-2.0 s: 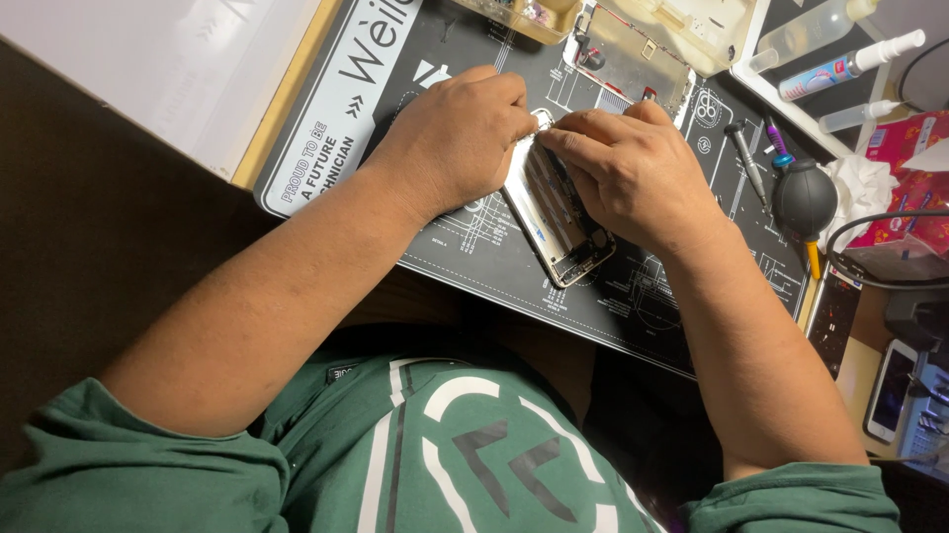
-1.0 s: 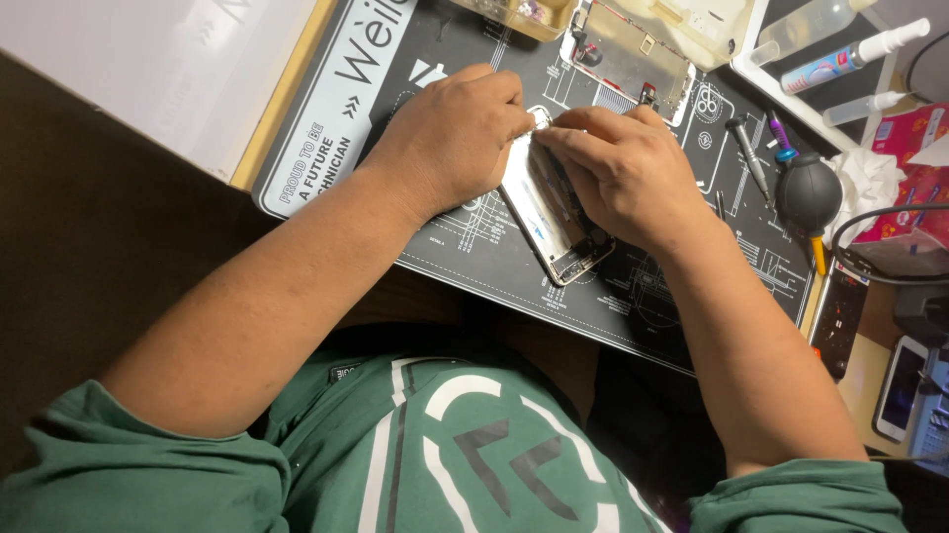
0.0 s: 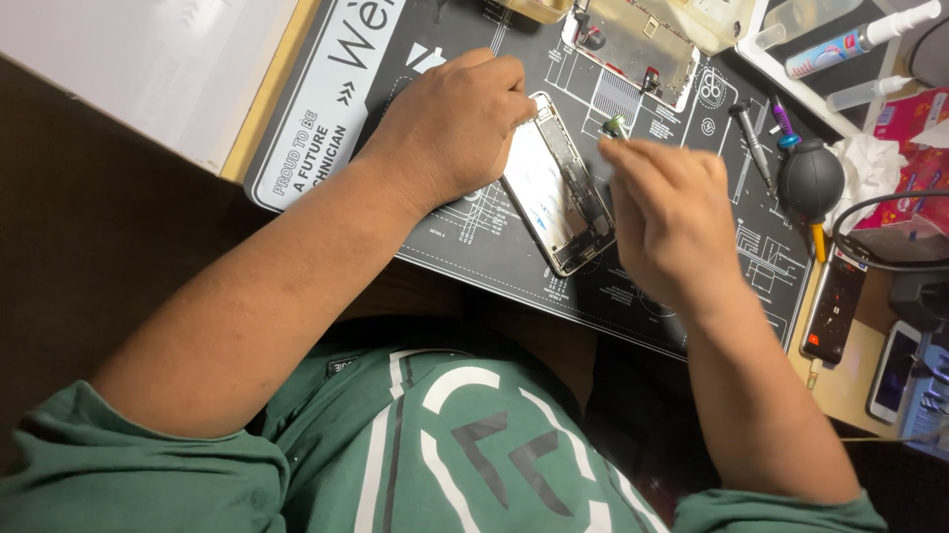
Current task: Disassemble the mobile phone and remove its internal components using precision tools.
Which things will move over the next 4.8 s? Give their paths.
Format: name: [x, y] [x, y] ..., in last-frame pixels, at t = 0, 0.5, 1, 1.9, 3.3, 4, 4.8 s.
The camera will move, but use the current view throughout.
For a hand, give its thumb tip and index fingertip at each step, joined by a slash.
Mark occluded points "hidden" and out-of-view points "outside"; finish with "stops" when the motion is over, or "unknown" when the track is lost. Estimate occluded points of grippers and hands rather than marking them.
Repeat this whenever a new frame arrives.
opened phone chassis: [556, 185] [548, 181] [546, 185] [551, 171] [552, 191] [537, 202] [538, 195]
black tweezers: [731, 231] [731, 231] [731, 231] [731, 231] [731, 231] [731, 231] [733, 198]
red-capped silver screwdriver: hidden [699, 263] [699, 263] [699, 263] [681, 235] [669, 249] [707, 244]
left hand: [498, 110]/[504, 131] [503, 111]/[520, 121] [498, 115]/[511, 130] [506, 109]/[537, 90] [550, 224]/[555, 197] [548, 260]/[528, 256] [566, 256]/[571, 235]
right hand: [613, 177]/[602, 148] [592, 198]/[567, 181] [590, 202]/[566, 186] [562, 232]/[578, 184] [672, 201]/[671, 192] [661, 251]/[667, 245] [739, 210]/[751, 211]

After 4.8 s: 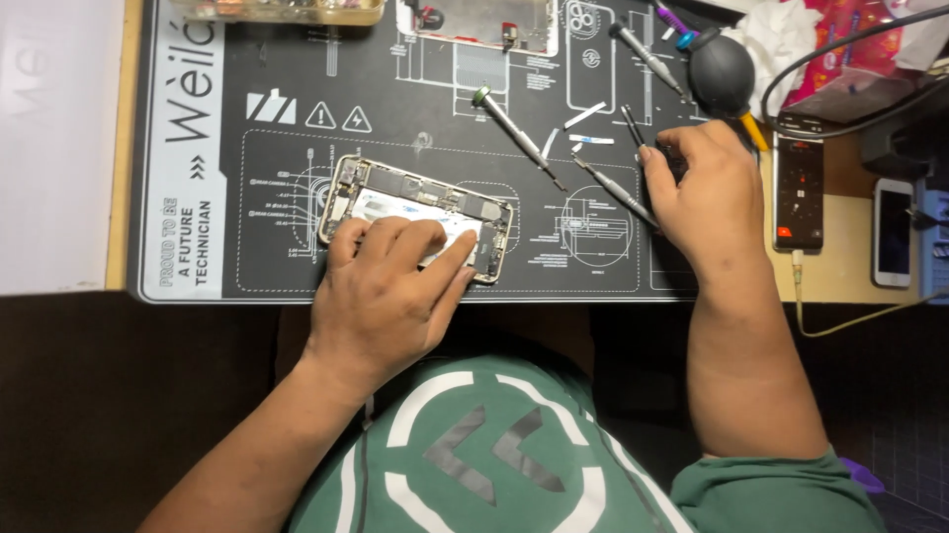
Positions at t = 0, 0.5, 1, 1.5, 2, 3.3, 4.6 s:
black tweezers: [639, 138] [693, 149] [578, 201] [543, 204] [537, 204] [546, 179] [520, 208]
left hand: [466, 265]/[467, 242] [472, 267]/[458, 221] [466, 263]/[452, 232] [467, 267]/[450, 231] [468, 267]/[450, 235] [479, 281]/[457, 225] [483, 281]/[452, 225]
right hand: [649, 148]/[664, 143] [687, 116]/[705, 95] [586, 195]/[578, 182] [509, 209]/[505, 202] [502, 208]/[498, 207] [507, 185]/[502, 188] [484, 210]/[481, 202]

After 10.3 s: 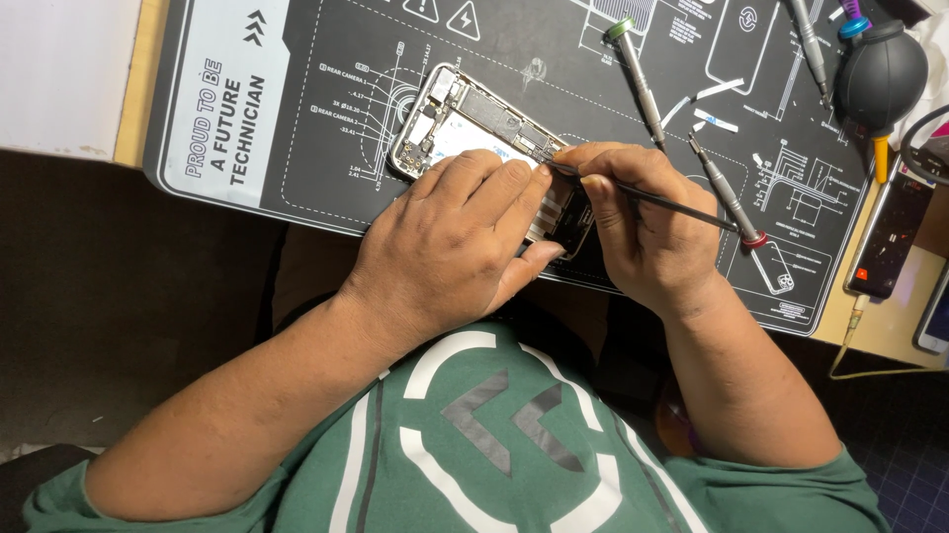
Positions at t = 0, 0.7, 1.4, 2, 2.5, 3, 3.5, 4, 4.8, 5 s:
black tweezers: [644, 194] [647, 190] [643, 192] [641, 193] [661, 181] [662, 190] [646, 195] [655, 183] stops
left hand: [556, 246]/[543, 175] [555, 246]/[540, 174] [557, 246]/[539, 177] [554, 244]/[539, 177] [560, 243]/[544, 170] [556, 238]/[534, 165] [557, 236]/[521, 187] [549, 239]/[550, 176] stops
right hand: [597, 178]/[594, 169] [601, 174]/[594, 160] [596, 176]/[591, 162] [595, 177]/[589, 165] [620, 167]/[605, 157] [615, 182]/[612, 168] [597, 184]/[600, 163] [609, 172]/[605, 160] stops

